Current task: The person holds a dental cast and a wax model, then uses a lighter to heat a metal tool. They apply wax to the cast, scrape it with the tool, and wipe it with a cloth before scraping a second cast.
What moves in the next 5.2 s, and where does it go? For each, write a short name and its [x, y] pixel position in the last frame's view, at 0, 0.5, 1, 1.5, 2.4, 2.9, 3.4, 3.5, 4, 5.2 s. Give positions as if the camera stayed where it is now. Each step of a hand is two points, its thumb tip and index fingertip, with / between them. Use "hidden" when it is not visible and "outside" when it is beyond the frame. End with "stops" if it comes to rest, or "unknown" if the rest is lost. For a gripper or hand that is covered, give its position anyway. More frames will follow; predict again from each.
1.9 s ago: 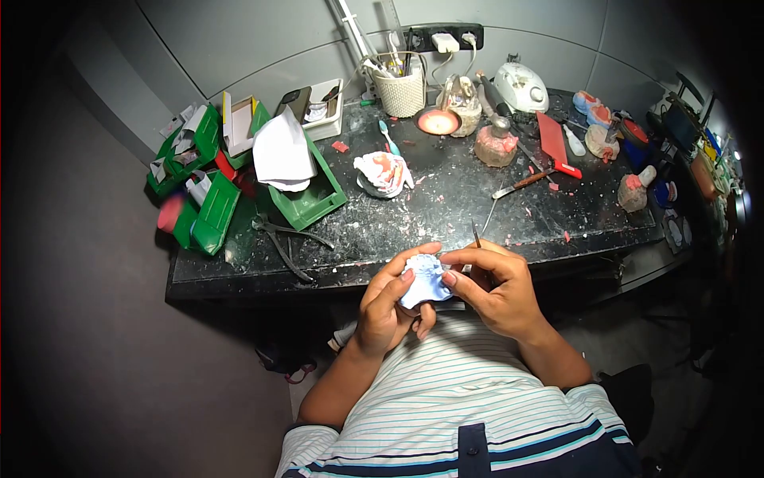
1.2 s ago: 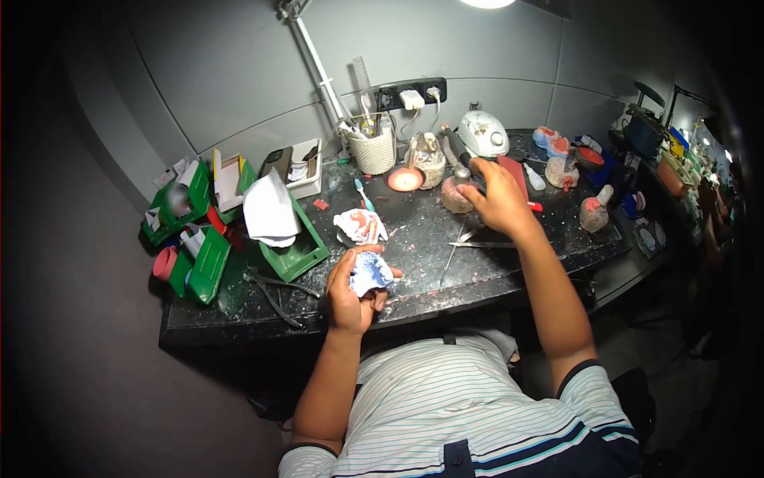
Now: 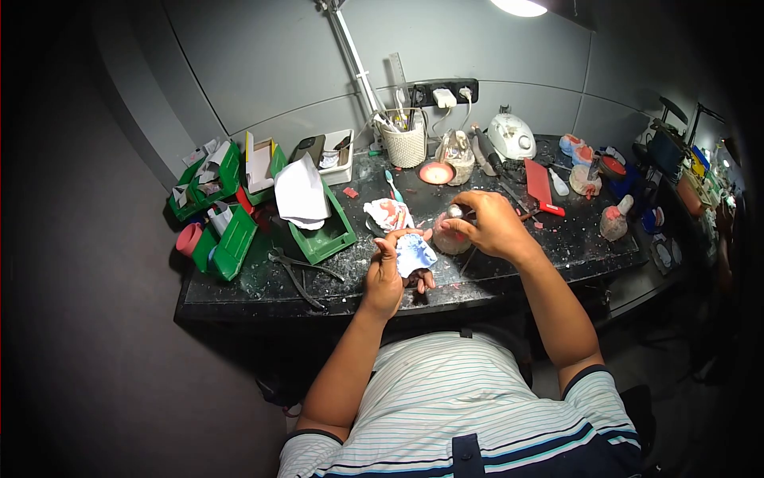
blue dental cast: [414, 255] [420, 257] [422, 259] [413, 257] [428, 320] [432, 338] [433, 299] [425, 273] [409, 261] [402, 258]
small metal lamp cap: [455, 212] [454, 210] [456, 194] [494, 214] stops
red lighter: [552, 209] [552, 209] [552, 209] [539, 204] [510, 194] hidden hidden hidden [471, 213] [541, 227]
left hand: [376, 238]/[419, 234] [389, 236]/[429, 239] [390, 236]/[430, 242] [371, 236]/[421, 239] [376, 358]/[444, 282] [387, 395]/[453, 301] [407, 338]/[444, 272] [403, 301]/[436, 253] [377, 275]/[423, 247] [365, 266]/[415, 245]
right hand: [447, 225]/[458, 207] [445, 219]/[459, 208] [449, 200]/[462, 193] [527, 209]/[527, 194] [502, 195]/[506, 206] [483, 199]/[495, 225] [471, 200]/[488, 227] [469, 199]/[487, 225] [476, 199]/[481, 210] [537, 231]/[541, 223]

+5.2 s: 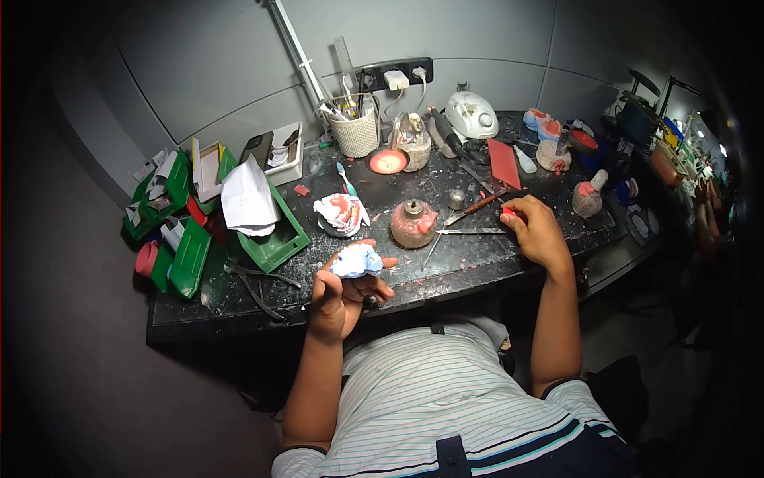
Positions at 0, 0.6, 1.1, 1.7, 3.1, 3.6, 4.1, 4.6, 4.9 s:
metal air blow gun: hidden hidden [576, 275] [571, 299] [504, 277] [515, 295] [604, 289] [570, 276] hidden
right hand: [505, 215]/[509, 206] [571, 309]/[581, 305] [559, 277]/[558, 287] [587, 286]/[573, 285] [479, 280]/[493, 277] [491, 318]/[495, 306] [586, 293]/[585, 296] [560, 276]/[567, 284] [570, 263]/[576, 261]

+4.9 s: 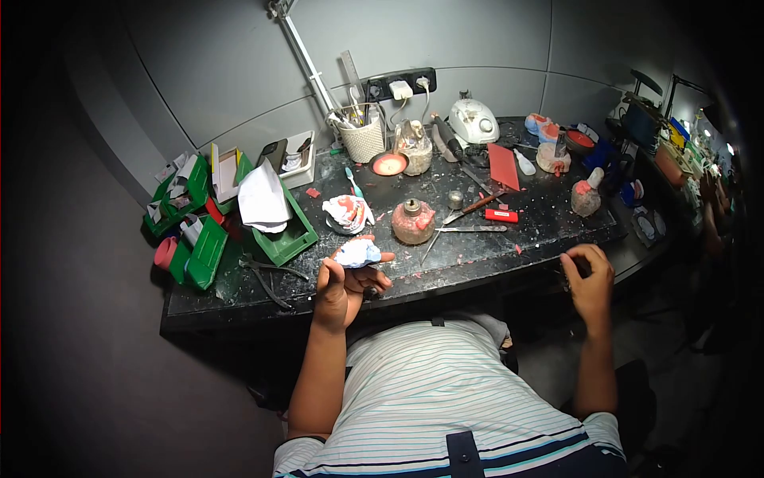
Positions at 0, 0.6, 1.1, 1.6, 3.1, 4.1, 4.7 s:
blue dental cast: [357, 252] [356, 256] [362, 256] [365, 259] hidden [400, 245] [410, 255]
white tissue: hidden hidden hidden hidden hidden [455, 170] [411, 210]
left hand: [321, 261]/[369, 240] [322, 267]/[368, 241] [335, 266]/[371, 241] [343, 271]/[371, 242] unknown
right hand: [565, 258]/[571, 256] [464, 201]/[464, 177] [477, 184]/[480, 187] [534, 134]/[536, 141] unknown

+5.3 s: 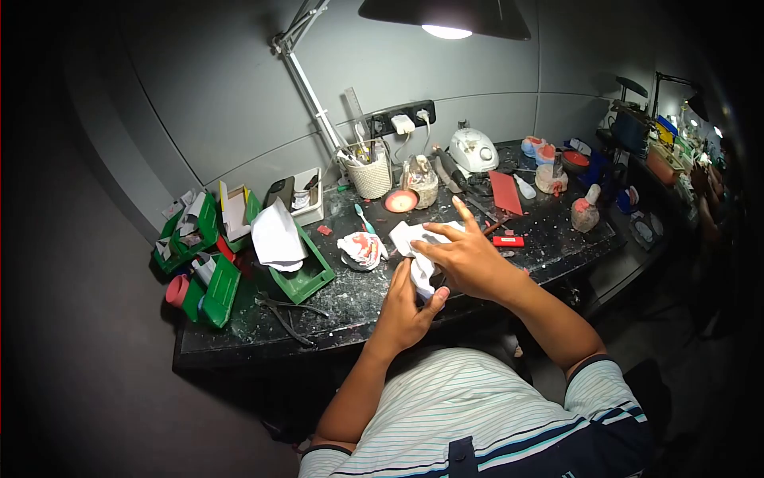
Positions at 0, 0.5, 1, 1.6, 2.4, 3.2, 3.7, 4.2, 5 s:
blue dental cast: [426, 290] [426, 291] [424, 291] [423, 293] hidden [422, 291] [402, 281] [403, 282] [372, 278]
red lighter: [507, 240] [507, 240] [507, 240] [503, 239] [459, 214] [462, 230] [497, 238] hidden hidden
white tissue: [419, 249] [547, 199] [560, 211] stops
wooden-handled wax knife: [494, 226] [494, 226] [494, 226] [494, 226] [494, 226] [494, 226] [494, 226] [471, 227] [485, 216]
left hand: [447, 292]/[427, 260] [439, 290]/[427, 283] stops
right hand: [440, 257]/[420, 240] [535, 214]/[556, 169] [426, 241]/[426, 233] [501, 249]/[505, 237] [448, 218]/[449, 228] [451, 205]/[461, 232] [486, 242]/[491, 232] [479, 236]/[477, 227] [484, 221]/[483, 217]

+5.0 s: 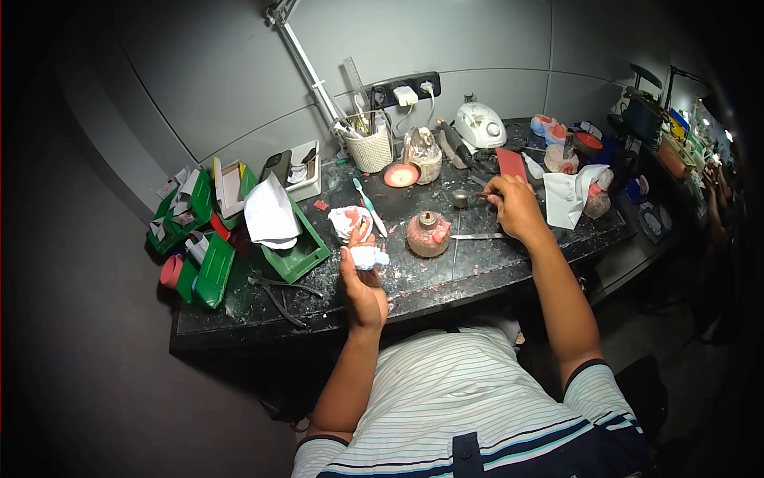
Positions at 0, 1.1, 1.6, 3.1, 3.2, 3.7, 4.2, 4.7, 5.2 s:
blue dental cast: [368, 257] [386, 255] [410, 261] [409, 263] [409, 262] [413, 263] [410, 262] [407, 254] [403, 253]
wooden-handled wax knife: [491, 195] [498, 179] [491, 185] [503, 192] [503, 192] [491, 189] [485, 190] [488, 190] [492, 191]
left hand: [337, 251]/[361, 229] [386, 252]/[382, 245] [428, 269]/[395, 248] [422, 268]/[396, 250] [421, 268]/[394, 249] [429, 270]/[396, 251] [425, 268]/[395, 248] [414, 263]/[387, 242] [411, 266]/[383, 241]
right hand: [490, 200]/[488, 195] [500, 181]/[498, 169] [487, 192]/[484, 180] [485, 191]/[483, 178] [486, 191]/[484, 177] [491, 188]/[487, 174] [492, 190]/[489, 176] stops

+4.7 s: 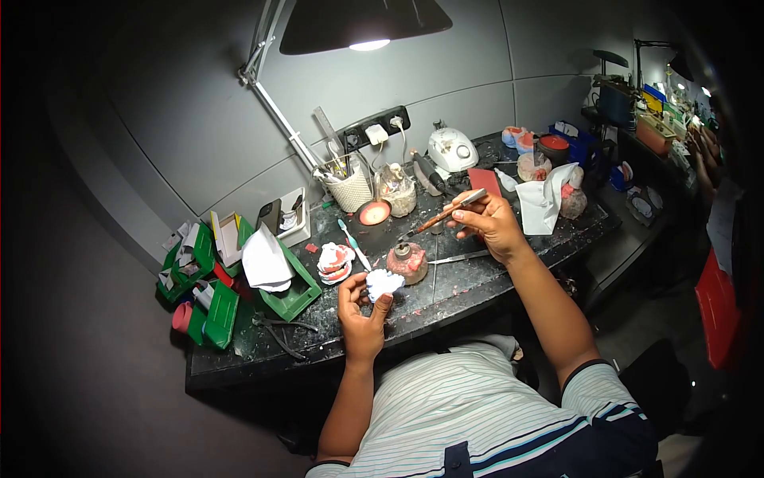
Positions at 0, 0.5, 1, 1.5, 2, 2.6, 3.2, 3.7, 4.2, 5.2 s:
left hand: [391, 292]/[366, 275] [388, 294]/[363, 275] [373, 294]/[356, 270] [367, 295]/[361, 274] [369, 295]/[359, 271] [354, 288]/[356, 271] [358, 290]/[356, 271] [365, 292]/[360, 274] stops

